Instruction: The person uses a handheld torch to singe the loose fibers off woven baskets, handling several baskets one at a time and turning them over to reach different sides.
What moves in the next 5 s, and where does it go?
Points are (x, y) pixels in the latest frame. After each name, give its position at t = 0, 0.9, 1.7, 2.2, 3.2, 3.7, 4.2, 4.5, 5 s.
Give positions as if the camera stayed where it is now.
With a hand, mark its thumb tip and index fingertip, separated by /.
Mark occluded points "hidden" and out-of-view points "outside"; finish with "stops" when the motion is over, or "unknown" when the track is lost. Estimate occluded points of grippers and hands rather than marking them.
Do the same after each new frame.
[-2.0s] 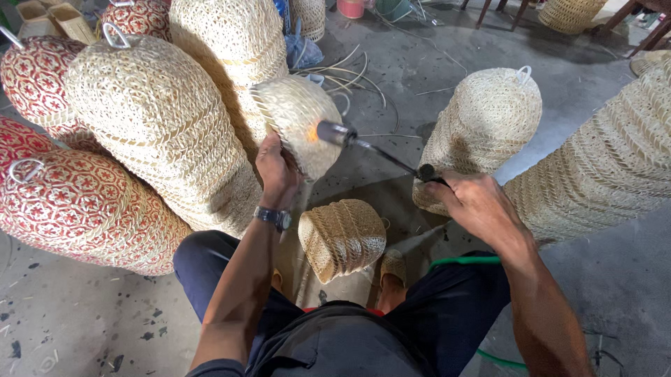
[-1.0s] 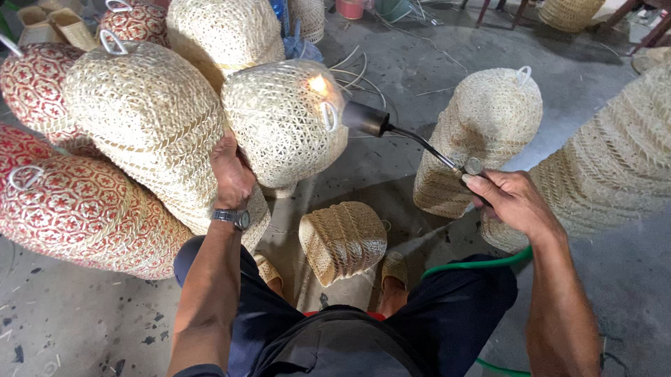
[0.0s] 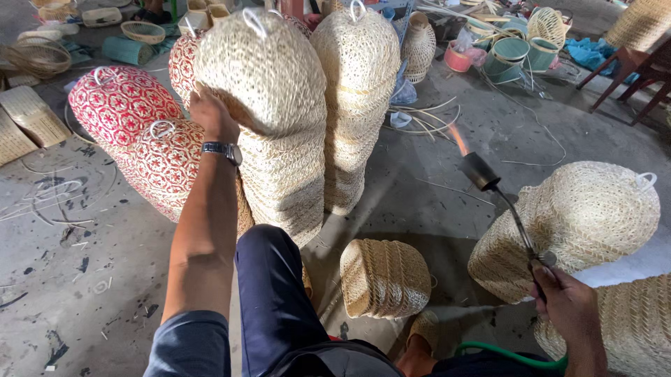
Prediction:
gas torch with green hose: (514, 213) (509, 211) (509, 200) (488, 199) (439, 244) (463, 239) (490, 219) (512, 203) (465, 212)
cream woven basket with white loop: (262, 73) (271, 71) (247, 74) stops
cream woven basket with white loop: hidden hidden hidden hidden (387, 287) (394, 244) (383, 202) (374, 163) (354, 145)
short stack of nested woven baskets: (385, 278) (385, 278) (385, 278) (386, 280) (415, 305) (371, 289) stops
left hand: (192, 82)/(196, 88) (272, 28)/(252, 11) (373, 291)/(356, 287) (377, 288)/(352, 280) (419, 274)/(417, 291) (405, 263)/(401, 264) (360, 186)/(360, 198) (326, 151)/(332, 172) (297, 137)/(306, 143)
right hand: (539, 270)/(532, 280) (527, 259)/(520, 277) (508, 239)/(499, 256) (492, 236)/(489, 256) (424, 273)/(451, 284) (451, 270)/(471, 281) unknown

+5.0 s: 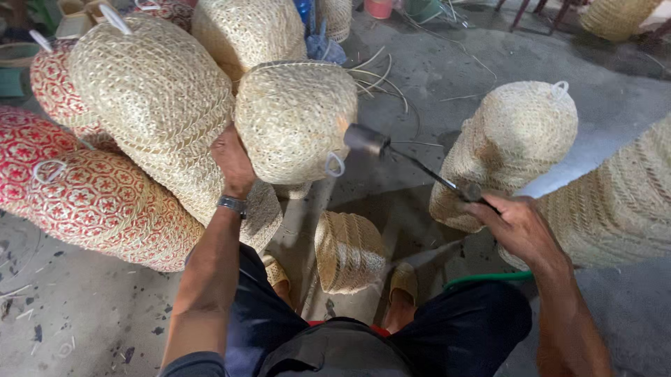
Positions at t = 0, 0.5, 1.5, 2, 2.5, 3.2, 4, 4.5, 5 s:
gas torch with green hose: (419, 165) (435, 142) (450, 157) (428, 171) (442, 160) (439, 139) (428, 156) (424, 158) (423, 161)
cream woven basket with white loop: (296, 121) (300, 139) (283, 103) (283, 88) (293, 107) (327, 146) (325, 144) (315, 143) (318, 144)
left hand: (232, 126)/(243, 130) (231, 115)/(231, 145) (224, 121)/(251, 104) (240, 120)/(263, 101) (235, 114)/(259, 97) (290, 142)/(290, 161) (294, 156)/(303, 164) (291, 160)/(300, 156) (289, 159)/(296, 149)
right hand: (470, 206)/(468, 201) (487, 184)/(486, 176) (502, 196)/(498, 187) (476, 202)/(473, 192) (494, 200)/(488, 192) (487, 179)/(486, 175) (470, 190)/(472, 192) (464, 193)/(460, 189) (461, 195)/(460, 192)

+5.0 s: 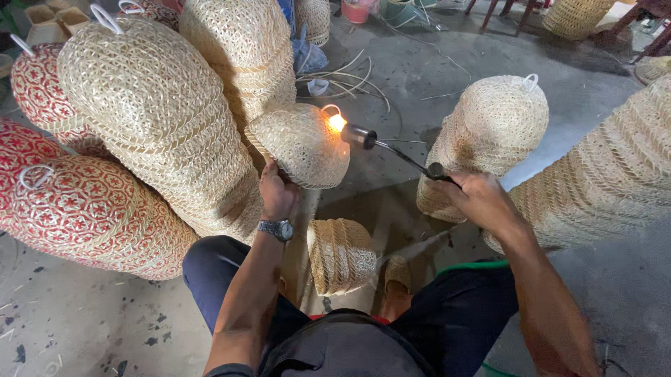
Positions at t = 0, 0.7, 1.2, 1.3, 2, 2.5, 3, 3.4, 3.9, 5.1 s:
gas torch with green hose: (401, 155) (403, 188) (410, 162) (402, 174) (412, 151) (372, 142) (379, 149) (387, 162) (338, 200) (355, 170)
cream woven basket with white loop: (299, 145) (299, 138) (299, 140) (304, 142) (293, 135) (323, 162) (348, 185) (358, 226) (343, 176) (302, 127)
left hand: (271, 161)/(278, 150) (259, 160)/(267, 149) (258, 148)/(266, 156) (265, 147)/(272, 158) (315, 186)/(317, 181) (350, 213)/(351, 204) (380, 224)/(373, 205) (314, 221)/(310, 213) (308, 202)/(308, 196) (283, 176)/(273, 164)
right hand: (438, 186)/(437, 183) (443, 210)/(446, 215) (450, 194)/(452, 205) (447, 197)/(451, 209) (451, 190)/(449, 183) (385, 192)/(397, 198) (389, 202)/(396, 205) (408, 211)/(418, 217) (374, 227)/(379, 223) (369, 201)/(385, 202)

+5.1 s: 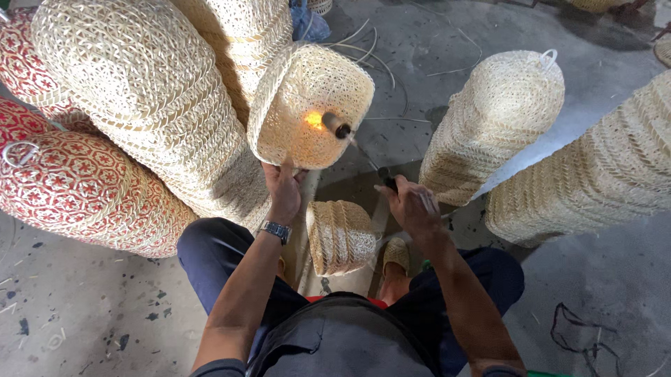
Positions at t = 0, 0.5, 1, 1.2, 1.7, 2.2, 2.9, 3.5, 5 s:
gas torch with green hose: (365, 156) (374, 174) (374, 156) (372, 167) (400, 172) (420, 160) (414, 146) (385, 152) (417, 95)
cream woven basket with white loop: (310, 107) (305, 96) (313, 102) (314, 104) (308, 97) (312, 113) (339, 142) (353, 144) (341, 152)
left hand: (288, 158)/(279, 145) (288, 150)/(275, 138) (298, 158)/(280, 144) (299, 158)/(281, 144) (287, 146)/(277, 134) (280, 140)/(279, 134) (297, 142)/(299, 154) (309, 151)/(313, 158) (291, 176)/(303, 178)
right hand: (378, 189)/(394, 191) (394, 211)/(403, 207) (392, 195)/(402, 193) (389, 199)/(405, 190) (420, 206)/(429, 204) (439, 196)/(446, 194) (432, 188)/(438, 187) (403, 189)/(416, 187) (402, 154)/(418, 165)

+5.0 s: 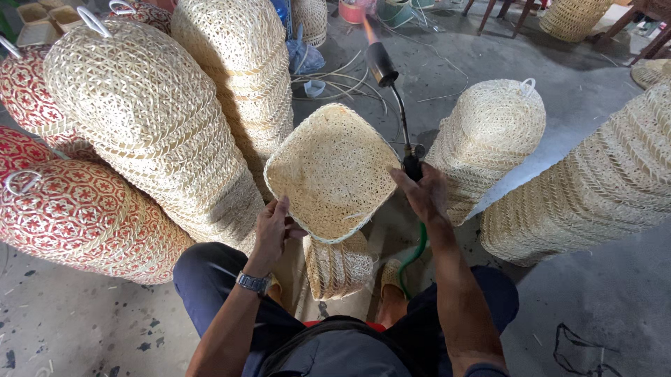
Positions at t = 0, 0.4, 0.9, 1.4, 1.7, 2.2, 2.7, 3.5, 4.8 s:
gas torch with green hose: (403, 115) (394, 119) (411, 166) (407, 166) (386, 179) (445, 159) (441, 164) (448, 151) (419, 141)
cream woven basket with white loop: (332, 172) (324, 181) (288, 149) (274, 130) (286, 128) (180, 33) (72, 26) (81, 25) (70, 39)
left hand: (285, 197)/(297, 198) (346, 243)/(338, 231) (227, 159)/(230, 160) (220, 161)/(237, 151) (251, 160)/(261, 149) (162, 87)/(174, 65) (47, 77)/(79, 82) outside (96, 6)/outside
right hand: (392, 172)/(407, 181) (388, 173)/(398, 182) (448, 203)/(456, 219) (439, 206)/(451, 220) (418, 220)/(418, 218) (457, 209)/(458, 230) (454, 209)/(456, 226) (455, 195)/(457, 214) (425, 181)/(429, 197)

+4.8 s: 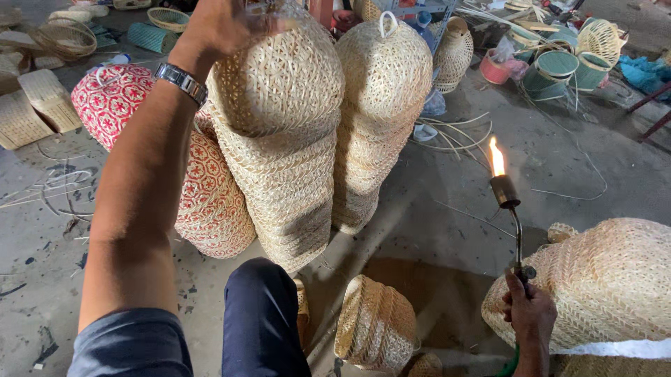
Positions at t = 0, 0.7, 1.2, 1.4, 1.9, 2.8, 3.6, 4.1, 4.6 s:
gas torch with green hose: (518, 230) (514, 233) (522, 232) (527, 230) (523, 240) (482, 236) (479, 261) (522, 249) (507, 254)
cream woven basket with white loop: (277, 69) (281, 82) (291, 84) stops
cream woven basket with white loop: hidden hidden hidden hidden hidden (378, 253) (420, 278) (413, 217) (376, 211)
short stack of nested woven baskets: (375, 324) (375, 324) (375, 324) (375, 324) (373, 317) (417, 269) (455, 318) (457, 259) (457, 259)
left hand: (288, 36)/outside (274, 35)/(266, 27) (291, 61)/(278, 32) (368, 251)/(372, 247) (351, 303)/(346, 305) (407, 261)/(409, 256) (438, 279)/(440, 282) (394, 220)/(391, 210) (343, 163)/(332, 186)
right hand: (510, 276)/(507, 295) (506, 274)/(504, 294) (511, 274)/(508, 291) (514, 268)/(512, 288) (513, 274)/(512, 293) (465, 272)/(472, 287) (466, 283)/(485, 298) (528, 298)/(526, 312) (545, 302)/(544, 317)

